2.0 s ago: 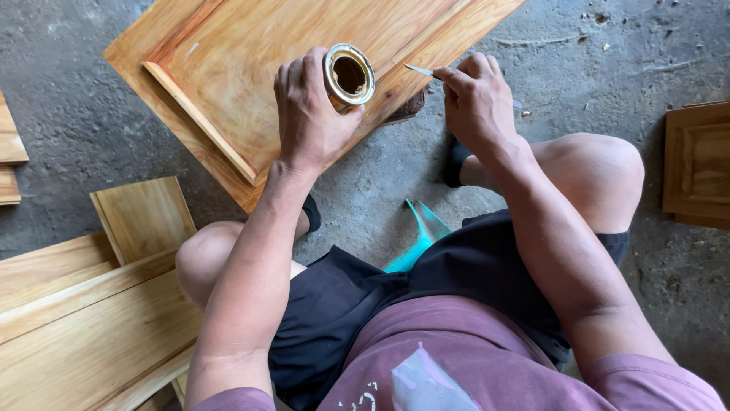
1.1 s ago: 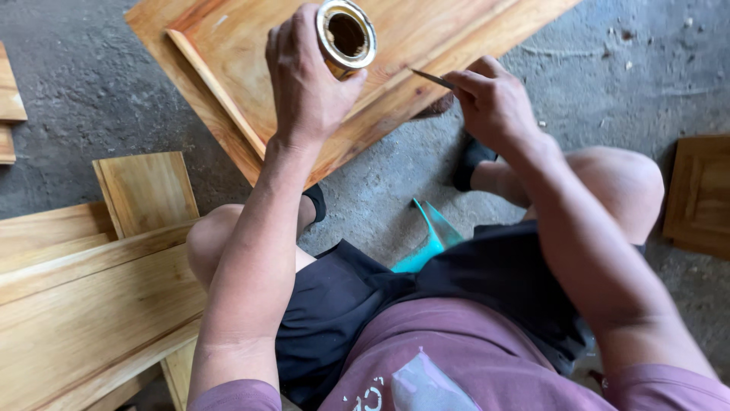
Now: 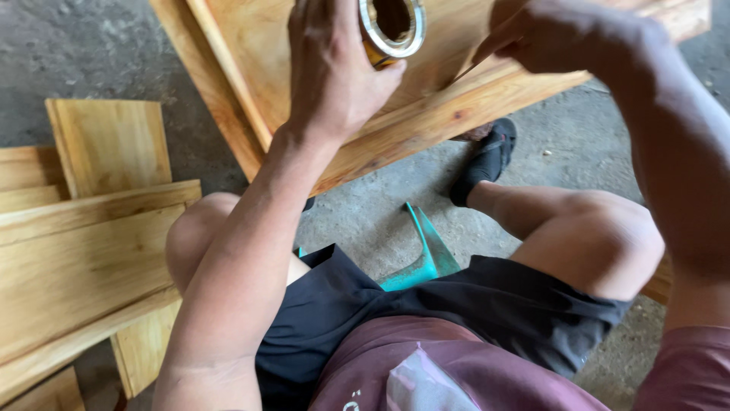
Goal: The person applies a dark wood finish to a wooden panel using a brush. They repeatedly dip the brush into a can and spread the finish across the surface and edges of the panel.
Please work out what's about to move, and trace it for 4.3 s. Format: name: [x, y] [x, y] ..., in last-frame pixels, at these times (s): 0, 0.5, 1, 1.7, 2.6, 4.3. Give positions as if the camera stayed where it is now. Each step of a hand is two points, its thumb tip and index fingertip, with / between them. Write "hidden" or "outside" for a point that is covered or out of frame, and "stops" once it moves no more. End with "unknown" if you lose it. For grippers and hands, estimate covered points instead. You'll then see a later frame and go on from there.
open yellow tin of wood finish: [390, 27] [546, 60] [562, 71] [551, 75] [563, 74] [613, 65]
thin pointed metal applicator blade: [470, 67] [588, 79] [598, 45] [562, 82] [630, 30] hidden
left hand: [397, 57]/outside [449, 93]/[442, 32] [465, 104]/[455, 43] [464, 105]/[456, 45] [463, 107]/[457, 47] [472, 111]/[471, 46]
right hand: [492, 52]/[473, 54] [599, 104]/[597, 82] [604, 81]/[609, 57] [580, 108]/[578, 91] [630, 65]/[636, 43] [682, 61]/[675, 38]

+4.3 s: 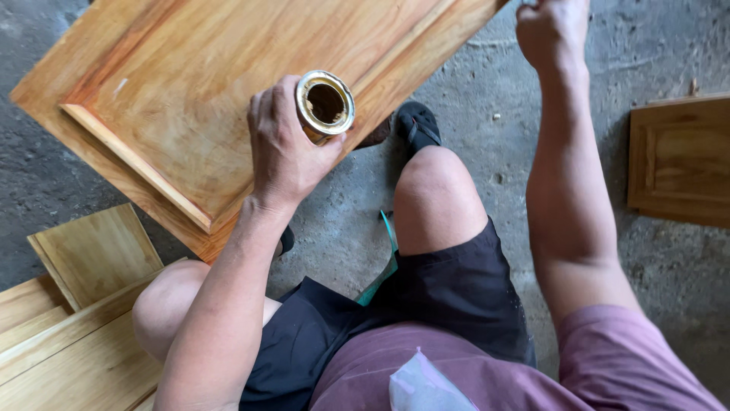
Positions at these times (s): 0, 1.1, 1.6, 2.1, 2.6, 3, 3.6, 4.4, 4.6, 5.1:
open yellow tin of wood finish: [324, 106] [173, 244] outside outside outside outside outside [195, 329] outside [274, 379]
thin pointed metal applicator blade: hidden [306, 122] [301, 82] [357, 76] [390, 39] [398, 112] [410, 22] [417, 155] [437, 141] [431, 124]
framed wooden cabinet door panel: [262, 51] [262, 51] [262, 51] [316, 40] [282, 73] [288, 98] [268, 92] [317, 111] stops
left hand: [343, 130]/[304, 80] [317, 142]/[268, 94] [252, 106]/[174, 75] [170, 152]/[133, 170] [317, 219]/[320, 219] [228, 200]/[211, 210] [267, 185]/[266, 191] [321, 123]/[265, 87] [311, 149]/[251, 121] [339, 151]/[280, 118]
right hand: [537, 8]/outside [338, 120]/[325, 117] [334, 82]/[326, 79] [381, 85]/[387, 84] [405, 65]/[404, 54] [416, 122]/[420, 117] [430, 46]/[427, 45] [444, 158]/[435, 153] [454, 155]/[445, 141] [447, 141]/[440, 126]

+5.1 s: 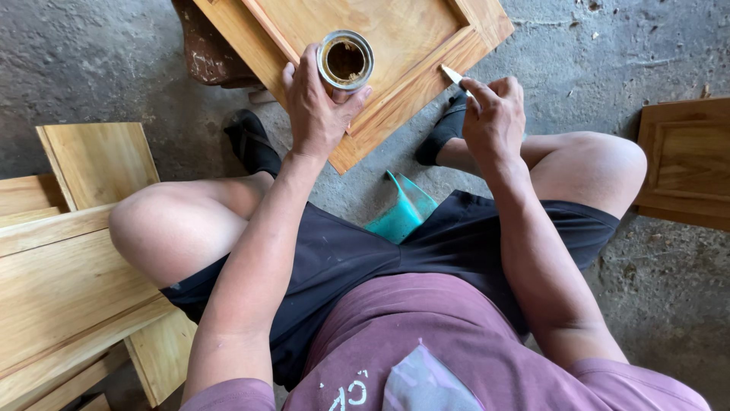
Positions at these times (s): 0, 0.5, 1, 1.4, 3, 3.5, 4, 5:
open yellow tin of wood finish: [344, 63] [393, 49] [403, 34] [460, 11] hidden [149, 191] [162, 187] [98, 151]
thin pointed metal applicator blade: [459, 79] [452, 83] [446, 96] [465, 89] [367, 154] [369, 166] [363, 189] [363, 63]
right hand: [472, 98]/[467, 82] [467, 96]/[459, 84] [469, 104]/[462, 92] [475, 115]/[470, 101] [394, 166]/[377, 159] [391, 178]/[376, 170] [387, 194]/[371, 184] [392, 74]/[379, 63]

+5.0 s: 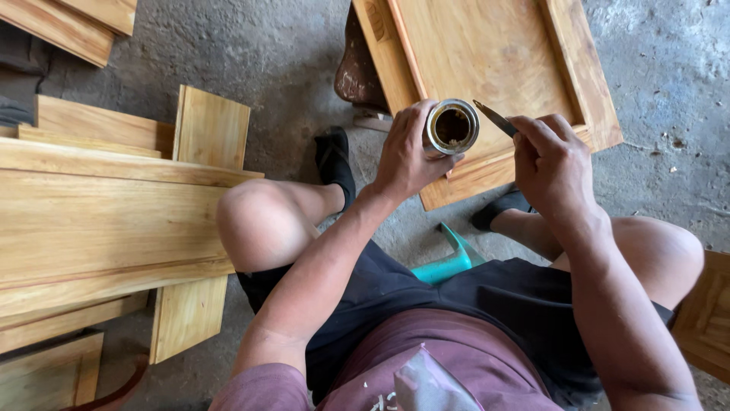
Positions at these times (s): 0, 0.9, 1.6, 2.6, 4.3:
open yellow tin of wood finish: [451, 129] [468, 124] [523, 117] [650, 93] [476, 147]
thin pointed metal applicator blade: [500, 121] [486, 99] [534, 84] [710, 49] [489, 111]
framed wooden cabinet door panel: [479, 46] [479, 46] [479, 46] outside [513, 15]
left hand: [458, 156]/[434, 103] [476, 152]/[457, 94] [438, 132]/[398, 109] outside [473, 179]/[457, 119]
right hand: [520, 137]/[514, 125] [476, 125]/[498, 93] [503, 141]/[550, 104] [639, 93]/[682, 92] [463, 173]/[498, 117]

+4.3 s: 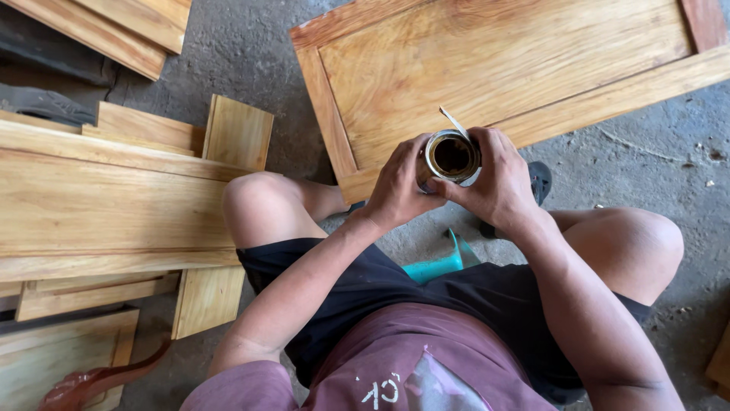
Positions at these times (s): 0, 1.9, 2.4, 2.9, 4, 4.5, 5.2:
open yellow tin of wood finish: [448, 160] hidden hidden hidden [334, 61] [331, 58] [348, 45]
thin pointed metal applicator blade: [459, 127] [358, 84] [359, 68] [348, 94] [343, 83] [341, 81] [347, 85]
right hand: [434, 184]/[467, 132] [372, 83]/[369, 83] [376, 79]/[363, 69] [355, 109]/[354, 95] [346, 107]/[351, 85] [355, 100]/[349, 84] [359, 108]/[357, 94]

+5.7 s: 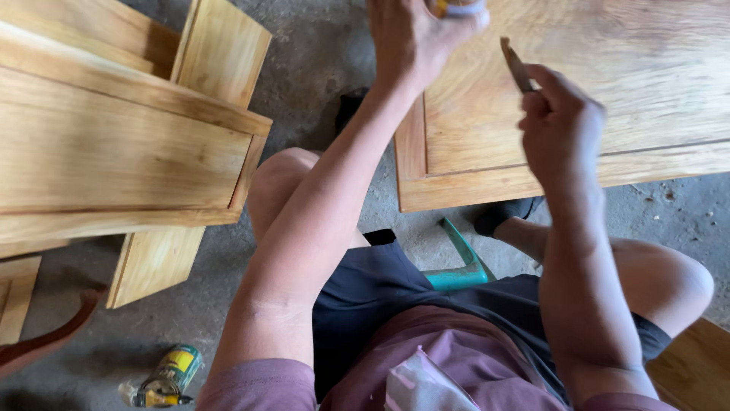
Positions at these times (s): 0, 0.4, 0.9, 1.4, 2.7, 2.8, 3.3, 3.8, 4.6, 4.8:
open yellow tin of wood finish: [456, 6] [525, 69] [532, 86] [548, 89] stops
thin pointed metal applicator blade: [518, 70] [583, 88] [622, 113] [500, 73] [469, 84] [461, 109] [457, 107] [451, 106] [479, 97] [465, 101]
left hand: [473, 26]/outside [511, 96]/[519, 35] [504, 101]/[516, 37] [415, 92]/[371, 21] [413, 70]/[395, 51] [417, 71]/[394, 48] [417, 75]/[395, 53] [427, 74]/[396, 56] [408, 79]/[400, 53] [413, 78]/[398, 53]
right hand: [532, 93]/[526, 69] [605, 105]/[591, 97] [638, 131]/[625, 118] [481, 66]/[484, 41] [444, 56]/[436, 57] [440, 70]/[432, 66] [444, 73]/[442, 57] [438, 72]/[436, 58] [462, 62]/[457, 49] [453, 67]/[448, 55]

